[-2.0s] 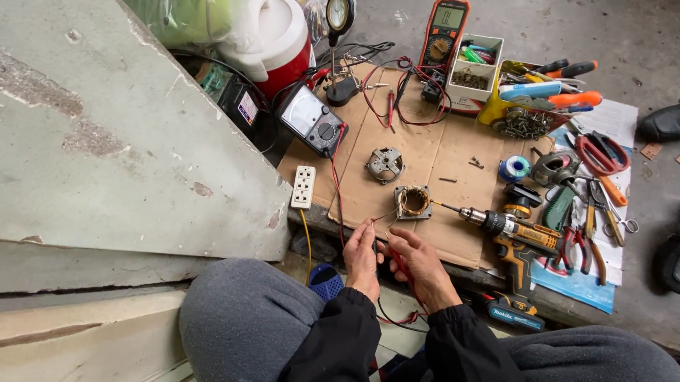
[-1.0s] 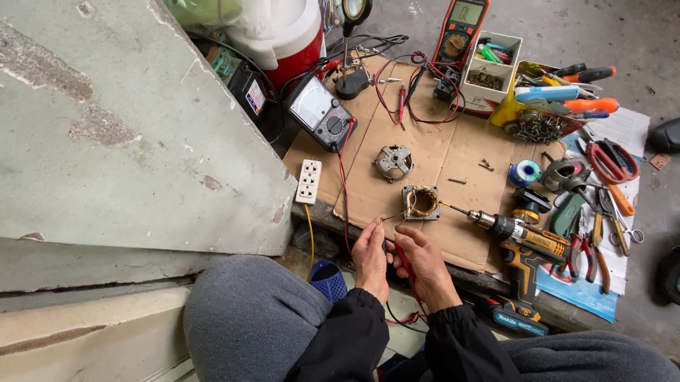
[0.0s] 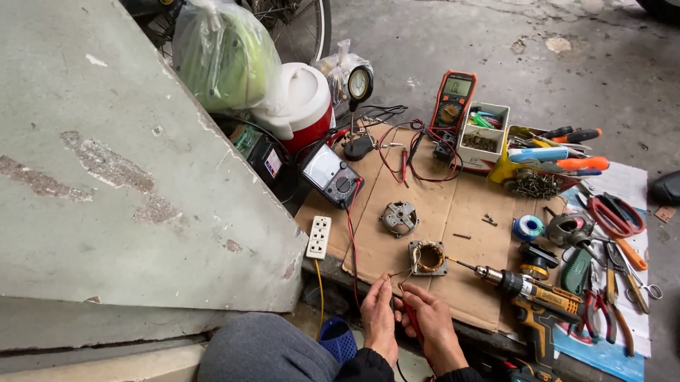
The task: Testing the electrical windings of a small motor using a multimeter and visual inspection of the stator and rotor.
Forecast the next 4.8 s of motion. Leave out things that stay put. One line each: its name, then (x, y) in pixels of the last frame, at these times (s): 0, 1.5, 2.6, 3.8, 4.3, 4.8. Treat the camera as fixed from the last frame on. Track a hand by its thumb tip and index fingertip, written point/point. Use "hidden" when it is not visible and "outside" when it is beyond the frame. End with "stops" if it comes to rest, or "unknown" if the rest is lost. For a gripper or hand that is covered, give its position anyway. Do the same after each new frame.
red test probe: (412, 318) (409, 319) hidden hidden hidden (412, 333)
black test probe: (393, 302) (392, 302) hidden (376, 320) (379, 304) (390, 308)
left hand: (385, 283)/(392, 273) (384, 282)/(390, 273) (326, 191)/(313, 196) (319, 188)/(322, 177) (324, 185)/(318, 186) (378, 276)/(382, 267)
right hand: (407, 295)/(402, 286) (406, 296)/(399, 288) (400, 311)/(397, 306) (390, 322)/(386, 317) (393, 308)/(390, 308) (417, 307)/(413, 304)

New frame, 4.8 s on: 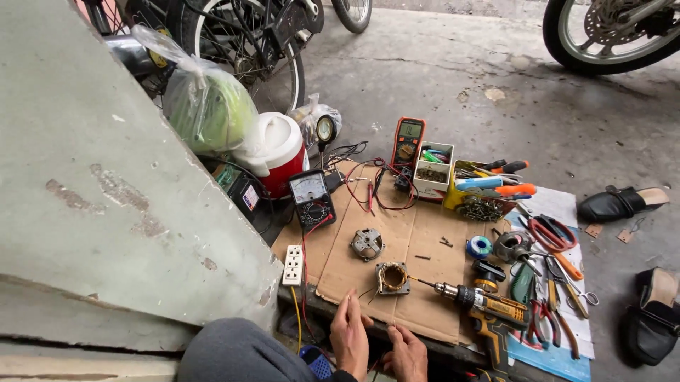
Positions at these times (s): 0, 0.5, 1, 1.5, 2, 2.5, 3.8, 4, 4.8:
helping-hands magnifier stand: (324, 155) (324, 155) (324, 155) (324, 155) (324, 155) (330, 161) (323, 151) (327, 150) (357, 156)
red test probe: (389, 355) (389, 340) (418, 324) (379, 306) (349, 292) (354, 304) (365, 311) (370, 312) (363, 299)
black test probe: (367, 330) (379, 333) (373, 324) (363, 312) (355, 302) (358, 310) hidden hidden hidden
left hand: (352, 297)/(357, 289) (363, 316)/(371, 305) (378, 321)/(383, 317) (350, 282)/(352, 293) (355, 299)/(353, 293) (363, 306)/(359, 299) (377, 314)/(371, 314) (383, 316)/(377, 317) (365, 303)/(365, 295)
right hand: (392, 329)/(390, 326) (391, 338)/(391, 334) (407, 322)/(403, 320) (369, 224)/(369, 223) (341, 162)/(339, 151) (345, 173)/(351, 168) (322, 159)/(325, 153) (320, 150)/(324, 161) (343, 135)/(349, 152)

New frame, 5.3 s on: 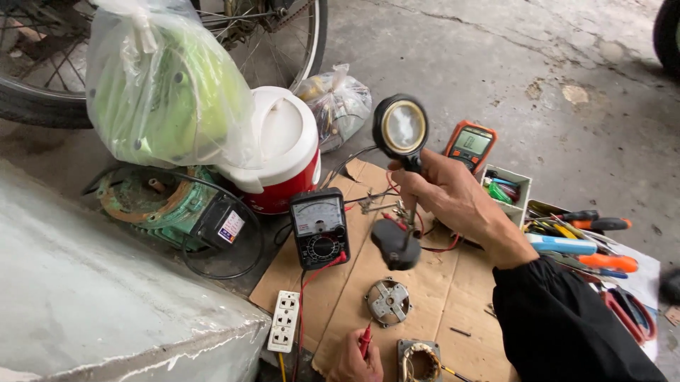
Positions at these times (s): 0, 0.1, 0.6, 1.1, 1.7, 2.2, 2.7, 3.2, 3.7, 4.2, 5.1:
helping-hands magnifier stand: (407, 186) (424, 191) (476, 200) (425, 220) (587, 292) (527, 260) (537, 257) (536, 259) (538, 257) (551, 262) (551, 262)
red test probe: (365, 340) (363, 340) (356, 330) (328, 322) (321, 323) (332, 326) (335, 325) (337, 322) (340, 324) (352, 329) (350, 333)
left hand: (370, 348)/(367, 334) (368, 344)/(364, 333) (361, 334)/(351, 327) (336, 323)/(341, 316) (329, 330)/(325, 323) (339, 337)/(340, 326) (341, 335)/(341, 324) (342, 333)/(341, 321) (345, 336)/(345, 325) (354, 338)/(353, 329) (355, 339)/(347, 330)
right hand: (398, 175)/(396, 182) (430, 170)/(421, 176) (518, 197)/(495, 195) (468, 239)/(445, 221) (591, 265)/(564, 265) (511, 237)/(494, 252) (515, 235)/(504, 253) (500, 247)/(493, 251) (501, 242)/(495, 243) (458, 266)/(456, 265) (394, 197)/(390, 200)

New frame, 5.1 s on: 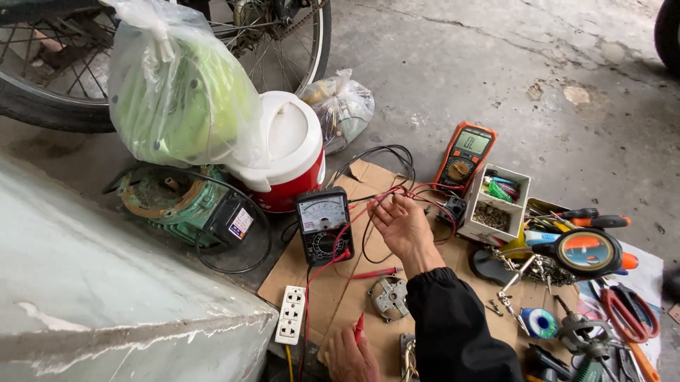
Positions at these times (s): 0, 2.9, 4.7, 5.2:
orange digital multimeter: (464, 159) (458, 167) (369, 201) (378, 212)
red test probe: (359, 328) (371, 336) stops
red test probe: (375, 274) hidden hidden outside
right hand: (400, 196)/(397, 199) (455, 133)/(484, 125) (355, 174)/(388, 149) (440, 302)/(427, 265)

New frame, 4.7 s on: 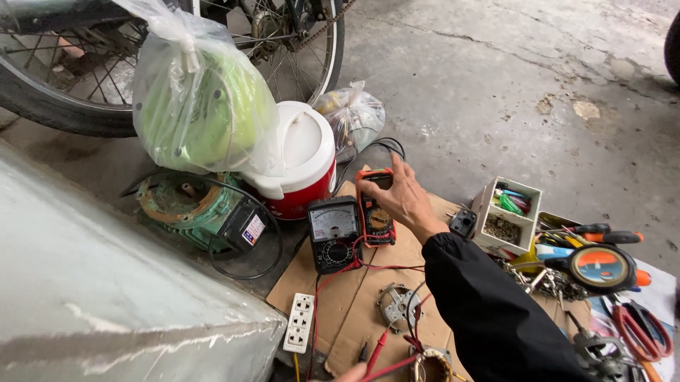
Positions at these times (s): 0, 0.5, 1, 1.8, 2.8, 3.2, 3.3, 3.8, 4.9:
orange digital multimeter: (376, 208) (391, 225) stops
motor stator with copper windings: (430, 367) (430, 367) (430, 367) (430, 367) (430, 367) (430, 367) (430, 367) (436, 367) (426, 351)
red test probe: (377, 351) (377, 351) (377, 351) (377, 351) (377, 351) outside outside outside outside
black test probe: (363, 352) (363, 352) (363, 352) (363, 352) (345, 345) outside outside (392, 347) (397, 342)
red test probe: hidden outside hidden hidden (299, 350) stops
black test probe: hidden outside hidden hidden (306, 347) stops
right hand: (363, 180)/(396, 156) (452, 313)/(437, 275) outside outside outside outside outside outside outside

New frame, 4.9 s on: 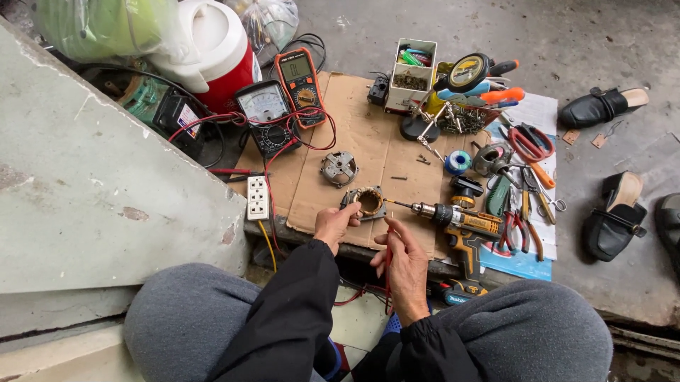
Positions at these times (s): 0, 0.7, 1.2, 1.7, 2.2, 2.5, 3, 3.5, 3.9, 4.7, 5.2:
red test probe: (388, 256) (420, 231) (405, 230) (400, 230) (399, 230) (401, 230) (400, 232) (400, 231) (400, 230) (394, 234) (392, 233)
black test probe: (343, 204) (346, 212) (345, 211) (345, 210) (346, 210) (346, 210) (345, 210) (345, 211) (336, 214) (343, 271) (344, 259)
left hand: (359, 206)/(356, 216) (362, 218)/(365, 224) (361, 217)/(364, 223) (363, 217)/(364, 223) (364, 217)/(366, 224) (363, 217)/(366, 224) (363, 217)/(366, 224) (362, 218)/(366, 225) (343, 203)/(346, 224) (353, 265)/(354, 262) (353, 258)/(347, 247)
right hand: (394, 236)/(387, 219) (399, 224)/(395, 221) (383, 222)/(389, 214) (372, 222)/(375, 214) (373, 224)/(374, 217) stops

